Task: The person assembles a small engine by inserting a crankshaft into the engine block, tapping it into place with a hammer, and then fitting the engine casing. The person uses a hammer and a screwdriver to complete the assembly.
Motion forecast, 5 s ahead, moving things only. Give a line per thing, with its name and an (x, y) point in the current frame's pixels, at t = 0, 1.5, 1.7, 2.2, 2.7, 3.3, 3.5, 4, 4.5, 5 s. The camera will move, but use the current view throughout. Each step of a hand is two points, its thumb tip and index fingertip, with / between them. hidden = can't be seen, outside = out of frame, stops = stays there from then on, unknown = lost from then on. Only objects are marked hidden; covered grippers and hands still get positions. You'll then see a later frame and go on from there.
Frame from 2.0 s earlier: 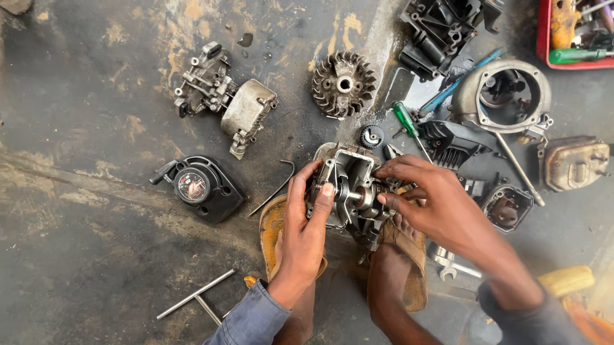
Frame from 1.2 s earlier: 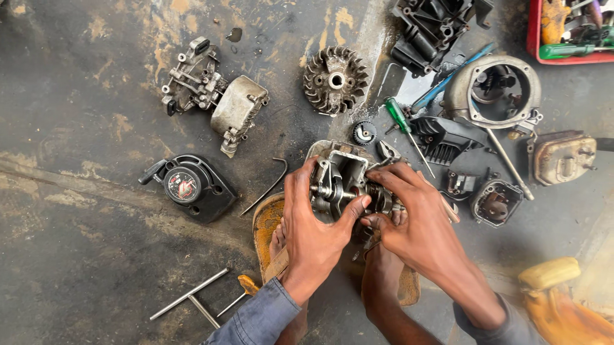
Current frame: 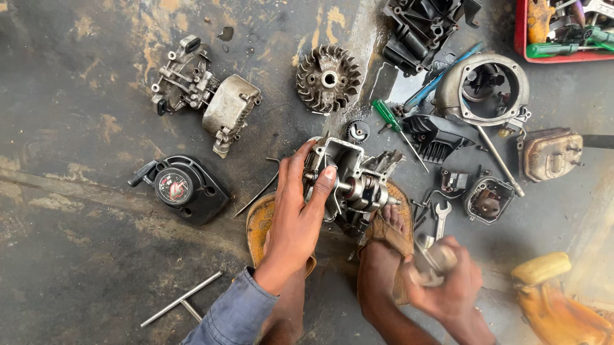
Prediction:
steel crankshaft: (357, 190) (355, 189) (353, 190) (357, 188) (357, 188) (344, 187) (340, 183) (344, 181) (340, 181) (334, 180)
open metal engine block: (347, 180) (343, 179) (343, 176) (347, 179) (346, 178) (331, 178) (329, 174) (335, 174) (331, 174) (326, 172)
pliers with pinkish handles: (429, 261) (421, 216) (393, 202) (494, 254) (422, 219) (416, 218) (397, 249) (392, 245) (421, 239) (366, 234)
left hand: (330, 171)/(313, 141) (329, 171)/(311, 142) (327, 171)/(312, 143) (329, 168)/(314, 141) (327, 169)/(312, 142) (309, 170)/(303, 150) (303, 174)/(295, 153) (312, 176)/(298, 153) (305, 176)/(290, 153) (298, 177)/(287, 156)
right hand: (409, 251)/(436, 249) (406, 226)/(432, 207) (395, 223)/(422, 211) (424, 231)/(462, 227) (402, 230)/(426, 226) (406, 247)/(421, 226) (392, 288)/(391, 275) (388, 280)/(384, 260) (391, 270)/(391, 252) (364, 275)/(365, 256)

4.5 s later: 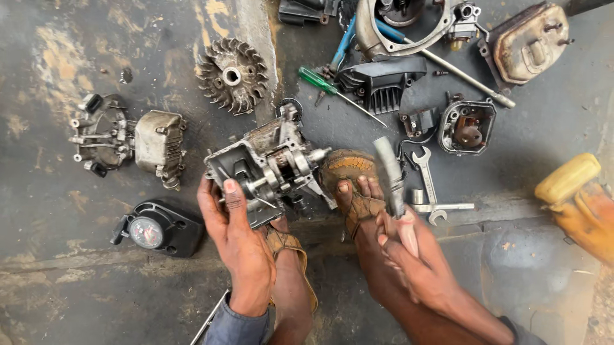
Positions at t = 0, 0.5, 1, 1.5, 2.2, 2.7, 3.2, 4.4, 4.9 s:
steel crankshaft: (277, 172) (273, 173) (266, 173) (265, 173) (242, 178) (238, 180) (250, 179) (260, 180) (302, 181)
open metal engine block: (265, 169) (260, 168) (254, 169) (253, 171) (229, 179) (227, 180) (227, 180) (229, 179) (257, 181)
pliers with pinkish handles: (398, 196) (343, 210) (336, 208) (341, 213) (356, 136) stops
left hand: (227, 185)/(217, 164) (223, 188)/(216, 168) (217, 188)/(212, 169) (210, 187)/(207, 168) (184, 191)/(189, 172) (187, 191)/(191, 172) (184, 189)/(194, 167) (186, 189)/(199, 165) (218, 195)/(217, 169)
right hand: (378, 240)/(374, 220) (355, 252)/(351, 232) (349, 251)/(346, 232) (353, 257)/(352, 237) (350, 195)/(346, 162) (258, 186)/(247, 160) (263, 186)/(252, 159) (272, 190)/(261, 163) (316, 191)/(309, 167)

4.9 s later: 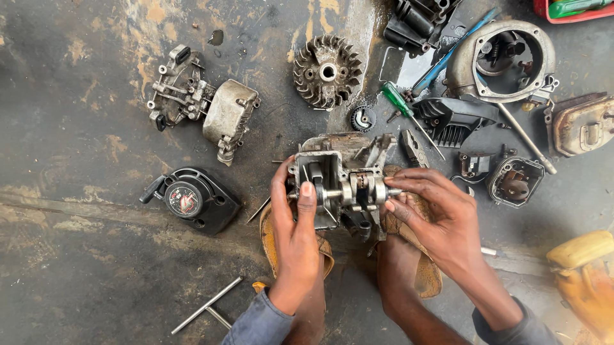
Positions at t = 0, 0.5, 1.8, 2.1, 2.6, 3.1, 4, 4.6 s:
steel crankshaft: (351, 192) (369, 197) (378, 193) (377, 192) (374, 194) (374, 189) (374, 189) hidden
open metal engine block: (338, 182) (352, 184) (335, 183) stops
silver finned engine casing: (206, 101) (206, 101) (206, 101) (206, 101) (206, 101) (206, 101) (209, 101) (493, 167)
left hand: (304, 186)/(296, 159) (331, 198)/(309, 166) (323, 217)/(310, 193) (323, 216)/(313, 192) (321, 216)/(311, 193) (282, 186)/(266, 154) (251, 125)/(141, 38) (453, 321)/outside
right hand: (388, 207)/(390, 182) (402, 212)/(403, 186) (416, 201)/(416, 181) (416, 195)/(415, 183) (412, 200)/(412, 185) (435, 200)/(433, 187) (444, 228)/(443, 208) (536, 205)/(531, 156)

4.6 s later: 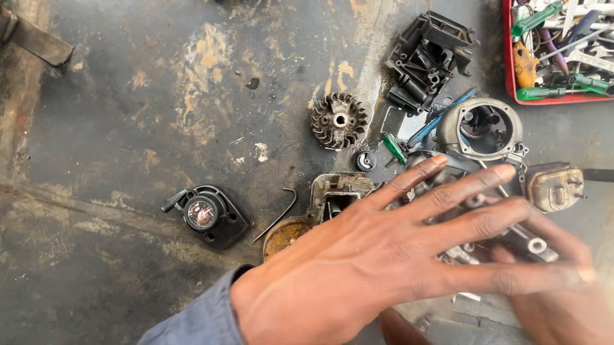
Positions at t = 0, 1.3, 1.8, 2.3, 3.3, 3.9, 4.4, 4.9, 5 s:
silver finned engine casing: (465, 211) (385, 216) (377, 237) (375, 235) (369, 237) (369, 237) (381, 237) (369, 236) (368, 236)
left hand: (424, 318)/(551, 277) (356, 269)/(321, 153) (340, 284)/(355, 203) (341, 281)/(352, 207) (332, 283)/(350, 220) (326, 286)/(353, 228) (336, 288)/(354, 233) (322, 273)/(352, 230) (321, 269)/(353, 230)
right hand: (503, 248)/(498, 207) (410, 258)/(435, 219) (395, 275)/(415, 231) (420, 296)/(452, 267) (370, 324)/(364, 273) (375, 327)/(373, 273) (375, 335)/(380, 276) stops

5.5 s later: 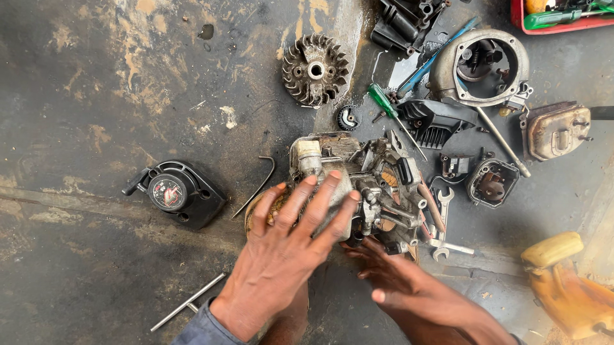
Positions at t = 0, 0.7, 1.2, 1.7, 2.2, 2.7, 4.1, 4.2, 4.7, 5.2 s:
silver finned engine casing: (358, 201) (359, 200) (359, 198) (359, 198) (358, 197) (357, 197) (377, 188) (380, 186) (377, 184) (353, 196)
left hand: (318, 239)/(354, 194) (353, 244)/(372, 194) (342, 233)/(372, 191) (347, 230)/(373, 191) (345, 231)/(373, 192) (337, 242)/(371, 191) (331, 252)/(291, 169) (343, 252)/(291, 167) (341, 234)/(291, 160) (340, 234)/(289, 157)
right hand: (375, 296)/(365, 242) (360, 254)/(378, 210) (357, 243)/(372, 205) (360, 246)/(380, 208) (360, 250)/(370, 217) (350, 250)/(363, 230) (437, 224)/(438, 192) (440, 222)/(440, 191) (436, 223)/(437, 190) (428, 261)/(449, 266)

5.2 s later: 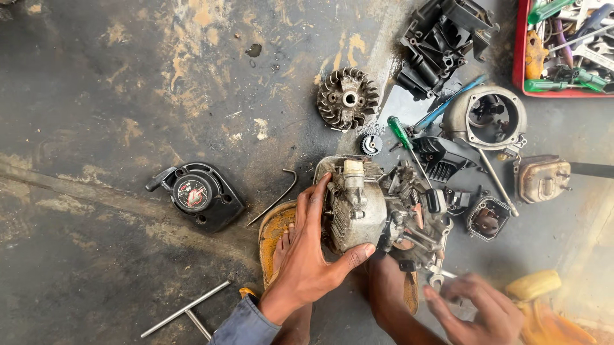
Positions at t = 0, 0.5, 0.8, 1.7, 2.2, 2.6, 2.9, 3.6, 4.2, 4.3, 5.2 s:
left hand: (371, 249)/(324, 174) (372, 248)/(324, 175) (373, 249)/(325, 176) (371, 250)/(325, 176) (373, 253)/(328, 178) (372, 252)/(328, 178) (372, 251)/(329, 179) (347, 270)/(317, 220) (357, 255)/(361, 246) (359, 255)/(364, 247) (361, 256)/(367, 249)
right hand: (432, 285)/(451, 290) (381, 271)/(397, 271) (385, 272)/(383, 266) (402, 275)/(383, 252) (406, 275)/(389, 249) (378, 258)/(425, 202) (382, 257)/(405, 204) (381, 262)/(400, 201) (406, 234)/(396, 205) (411, 232)/(394, 206) (419, 232)/(392, 205)

